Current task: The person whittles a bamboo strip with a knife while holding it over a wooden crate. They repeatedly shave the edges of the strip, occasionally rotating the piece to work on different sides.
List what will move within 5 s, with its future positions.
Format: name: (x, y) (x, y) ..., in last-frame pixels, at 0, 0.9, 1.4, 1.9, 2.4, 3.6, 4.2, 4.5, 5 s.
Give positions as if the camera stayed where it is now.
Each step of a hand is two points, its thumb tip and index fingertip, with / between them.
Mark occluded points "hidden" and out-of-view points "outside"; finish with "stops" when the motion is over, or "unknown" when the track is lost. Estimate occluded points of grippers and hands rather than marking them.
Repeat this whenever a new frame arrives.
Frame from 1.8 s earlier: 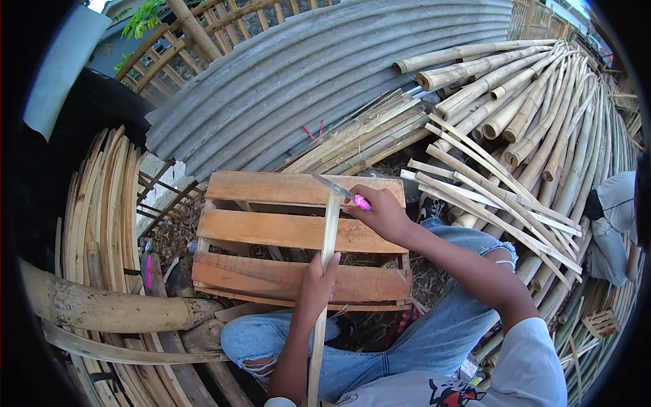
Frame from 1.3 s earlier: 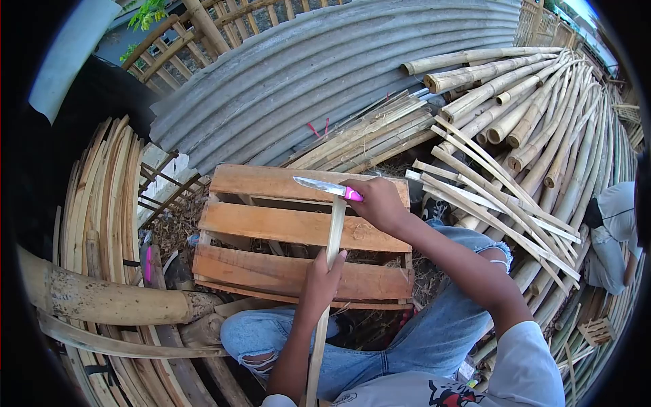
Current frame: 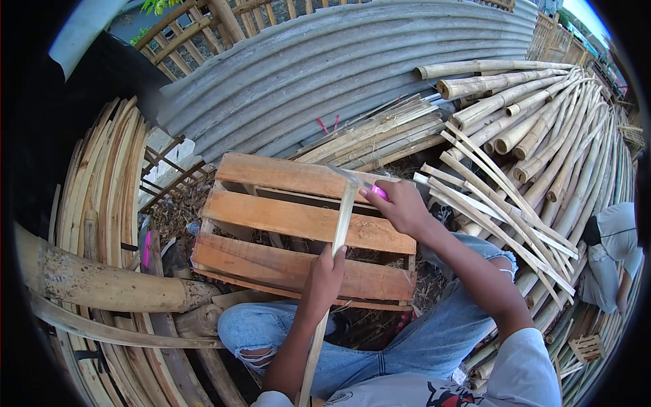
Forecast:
long pale bamboo strip: (328, 290) (327, 284) (331, 278) (329, 283) (333, 283) (354, 284) (443, 242) (450, 218) (396, 166)
knife with pink handle: (366, 185) (348, 207) (357, 201) (347, 241) (361, 199) (398, 158) (532, 121) (538, 141) (557, 137)
left hand: (344, 250)/(340, 258) (341, 253)/(331, 259) (348, 252)/(345, 264) (341, 244)/(343, 263) (348, 248)/(344, 265) (362, 252)/(365, 259) (403, 310)/(397, 295) (457, 232)/(454, 217) (440, 169)/(444, 144)
right hand: (364, 193)/(382, 201) (349, 214)/(371, 223) (362, 203)/(380, 216) (350, 248)/(373, 241) (359, 206)/(379, 214) (379, 188)/(398, 188) (511, 116)/(510, 127) (532, 131)/(519, 133) (546, 136)/(550, 142)

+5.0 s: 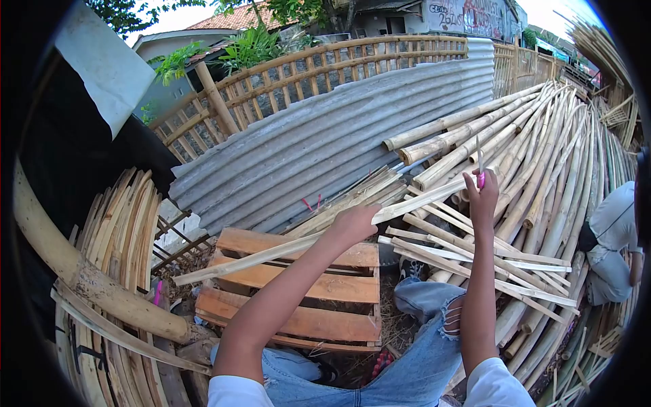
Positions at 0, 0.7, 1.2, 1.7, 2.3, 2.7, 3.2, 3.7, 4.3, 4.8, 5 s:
long pale bamboo strip: (336, 230) (315, 176) (321, 203) (319, 220) (313, 223) (322, 245) (319, 272) (322, 272) (305, 275) (278, 260) (251, 262)
knife with pink handle: (481, 170) (377, 200) (347, 214) (335, 224) (324, 215) (332, 240) (321, 261) (332, 254) (299, 306) (276, 305) (258, 320)
left hand: (374, 227)/(377, 207) (311, 178)/(323, 164) (337, 289)/(357, 291) (307, 295)/(337, 306) (324, 318)/(324, 315) (332, 370)/(327, 365) (307, 351)/(310, 351) (330, 343)/(332, 343) (255, 347)/(294, 333) (243, 335)/(231, 324) (221, 322)/(206, 315)
right hand: (467, 174)/(477, 177) (367, 209)/(369, 220) (337, 219)/(327, 230) (324, 234)/(320, 239) (315, 229)/(319, 236) (324, 252)/(328, 259) (319, 268)/(333, 278) (331, 259)/(349, 264) (305, 309)/(318, 306) (287, 315)/(295, 311) (266, 330)/(282, 330)

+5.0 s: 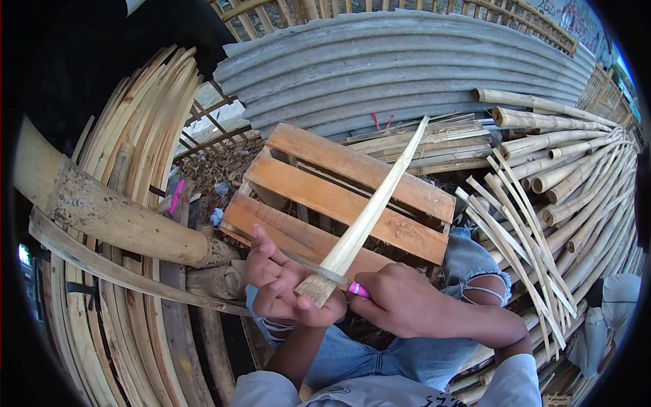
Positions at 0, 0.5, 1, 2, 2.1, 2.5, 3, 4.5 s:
long pale bamboo strip: (378, 201) (353, 200) (363, 192) (369, 193) (369, 194) (370, 201) (365, 207) (357, 197)
knife with pink handle: (341, 281) (391, 210) (350, 240) (344, 247) (346, 238) (338, 262) (345, 229) (395, 153)
left hand: (300, 296)/(273, 280) (285, 316)/(262, 291) (250, 287)/(284, 288) (254, 303)/(278, 304) (251, 299)/(275, 301) (251, 321)/(274, 320) (228, 353)/(252, 352) (165, 268)/(197, 253)
right hand: (354, 301)/(370, 299) (398, 232)/(404, 230) (358, 248)/(372, 254) (348, 257)/(359, 263) (352, 248)/(365, 254) (344, 272)/(350, 281) (346, 243)/(349, 256) (391, 161)/(385, 184)

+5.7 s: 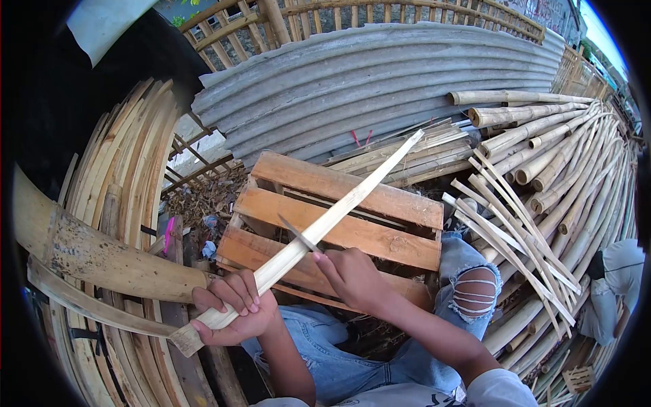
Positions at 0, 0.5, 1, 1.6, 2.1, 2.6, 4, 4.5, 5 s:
long pale bamboo strip: (331, 219) (329, 228) (327, 229) (313, 225) (311, 234) (309, 240) (335, 234) (338, 230) (351, 229)
knife with pink handle: (310, 245) (305, 262) (318, 248) (345, 197) (352, 208) (340, 210) (374, 191) (383, 193) (380, 203)
left hand: (186, 323)/(220, 308) (191, 334)/(226, 318) (192, 333)/(226, 319) (183, 310)/(213, 300) (181, 325)/(213, 314) (181, 338)/(214, 321) (114, 374)/(139, 367) (40, 234)/(100, 253) (133, 260)/(181, 272)
right hand: (317, 256)/(329, 268) (323, 261)/(338, 279) (325, 258)/(341, 266) (347, 209)/(355, 225) (355, 216)/(363, 239) (347, 217)/(353, 236) (382, 196)/(366, 224) (388, 203)/(385, 230) (392, 205)/(386, 220)

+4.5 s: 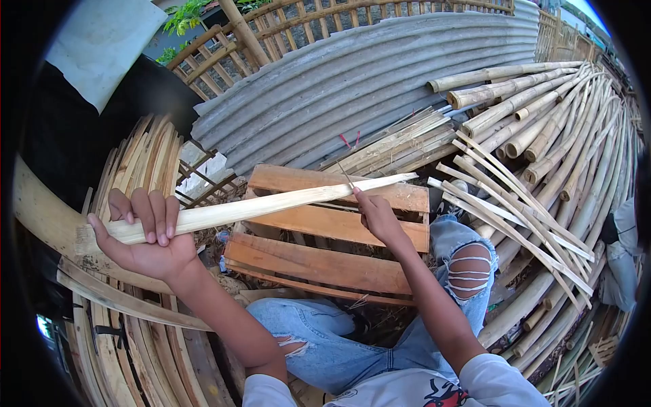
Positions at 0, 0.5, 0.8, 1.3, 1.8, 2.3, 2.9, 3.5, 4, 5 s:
long pale bamboo strip: (275, 203) (303, 209) (316, 206) (319, 206) (312, 209) (304, 211) (300, 214) stops
knife with pink handle: (351, 183) (354, 193) (374, 190) (349, 192) (344, 204) (371, 191) (394, 186) (345, 205) (356, 199) (394, 188)
left hand: (89, 212)/(126, 222) (147, 236)/(178, 246) (147, 240)/(179, 250) (163, 238)/(189, 246) (161, 243)/(191, 250) (163, 241)/(191, 248) stops
right hand: (355, 190)/(360, 216) (363, 192)/(364, 208) (369, 198)/(369, 195) (354, 202)/(356, 209) (353, 206)/(362, 224) (370, 197)/(377, 209) (391, 195)/(396, 196) (353, 212)/(357, 219) (363, 200)/(368, 216) (395, 192)/(402, 204)

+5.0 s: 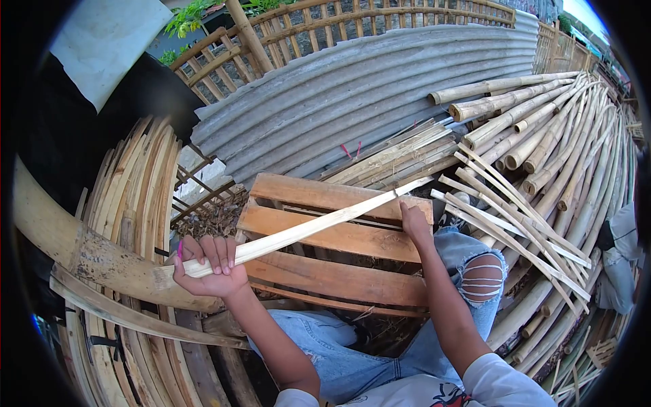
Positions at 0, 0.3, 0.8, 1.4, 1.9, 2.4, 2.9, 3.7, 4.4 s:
long pale bamboo strip: (310, 227) (308, 226) (272, 188) (285, 64) (309, 12) (357, 6) (348, 50) (352, 72) (333, 97)
knife with pink handle: (399, 199) (397, 198) (353, 181) (329, 78) (405, 86) (417, 128) (421, 129) (404, 136) (369, 171)
left hand: (172, 254)/(198, 262) (172, 253)/(198, 261) (141, 216)/(152, 180) (357, 130)/(350, 113) (342, 55)/(338, 42) (376, 71)/(375, 58) (363, 82)/(362, 63) (372, 181)/(365, 163) (352, 171)/(340, 151)
right hand: (400, 203)/(406, 215) (389, 206)/(399, 215) (361, 192)/(363, 183) (311, 111)/(335, 103) (375, 115)/(384, 100) (389, 153)/(394, 143) (393, 146)/(415, 152) (377, 159)/(390, 151) (355, 196)/(368, 187)

